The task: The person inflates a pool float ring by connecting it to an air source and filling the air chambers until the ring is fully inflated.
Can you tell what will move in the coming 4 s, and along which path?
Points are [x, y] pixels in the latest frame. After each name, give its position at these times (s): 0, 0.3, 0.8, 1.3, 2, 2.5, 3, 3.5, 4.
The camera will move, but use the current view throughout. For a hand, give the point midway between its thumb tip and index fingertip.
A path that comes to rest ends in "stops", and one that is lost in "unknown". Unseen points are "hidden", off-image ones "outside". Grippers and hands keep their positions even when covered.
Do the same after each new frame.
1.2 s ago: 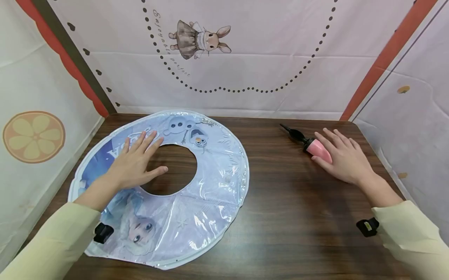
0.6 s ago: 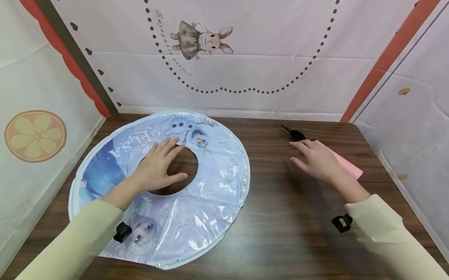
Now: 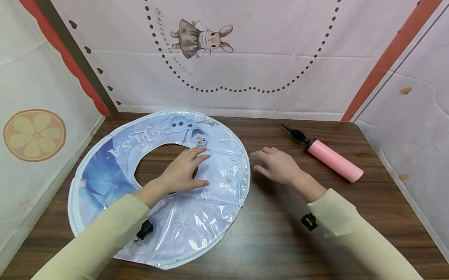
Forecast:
left hand: [205, 169] [213, 173] [217, 175] [226, 175] [231, 175] stops
right hand: [251, 162] [235, 170] [226, 177] [231, 176] [233, 175] [237, 177] [238, 178] [244, 172] [281, 145]

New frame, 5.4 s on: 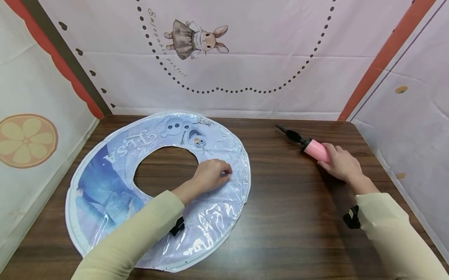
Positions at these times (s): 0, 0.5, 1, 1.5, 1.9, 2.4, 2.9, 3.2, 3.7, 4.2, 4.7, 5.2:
pink hand air pump: [321, 154] [312, 156] [296, 165] [291, 165] [290, 162] [289, 162] [288, 161] [287, 161] [286, 161] [286, 162] [284, 161] [283, 159]
right hand: [320, 154] [313, 158] [299, 166] [292, 165] [292, 162] [292, 162] [293, 158] [291, 157] [291, 158] [292, 158] [291, 156] [287, 152]

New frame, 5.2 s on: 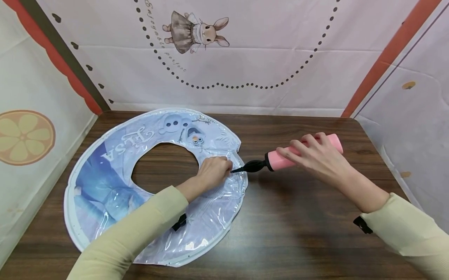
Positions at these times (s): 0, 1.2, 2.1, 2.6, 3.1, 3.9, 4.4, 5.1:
pink hand air pump: [286, 158] [287, 161] [285, 159] [285, 159] [286, 161] [287, 159] [288, 160] [315, 156]
left hand: [225, 173] [227, 175] [228, 175] [228, 176] [233, 171] [256, 169] stops
right hand: [290, 151] [289, 162] [288, 155] [287, 156] [287, 160] [290, 159] [291, 159] [323, 150]

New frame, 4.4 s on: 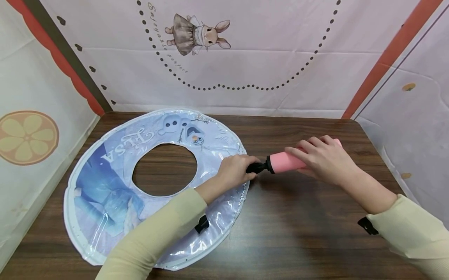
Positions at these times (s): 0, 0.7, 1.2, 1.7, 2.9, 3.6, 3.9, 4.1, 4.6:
pink hand air pump: [288, 160] [316, 156] [288, 164] hidden [291, 163] [334, 155] [292, 160] [285, 163] [333, 154]
right hand: [292, 160] [324, 151] [294, 159] unknown

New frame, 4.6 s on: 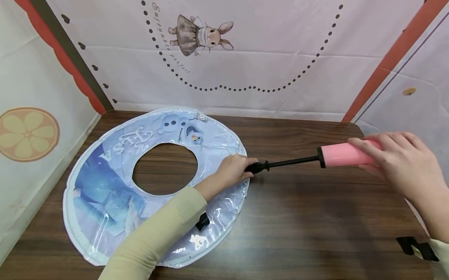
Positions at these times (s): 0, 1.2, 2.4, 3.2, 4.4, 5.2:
pink hand air pump: [335, 156] [318, 155] [290, 160] [332, 151] [303, 161] [329, 152]
right hand: [348, 151] [332, 147] [303, 153] [347, 146] [316, 155] [340, 150]

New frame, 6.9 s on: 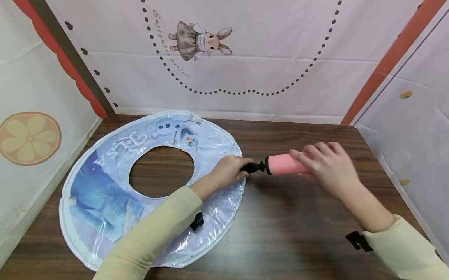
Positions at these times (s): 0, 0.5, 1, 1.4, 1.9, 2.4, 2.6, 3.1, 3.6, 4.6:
pink hand air pump: [286, 164] [319, 156] [282, 163] [324, 157] [284, 165] [312, 159] [321, 157] [282, 161] [327, 156] hidden
right hand: [295, 162] [335, 151] [288, 162] [338, 156] [292, 165] [324, 159] [330, 158] [288, 161] [335, 159] unknown

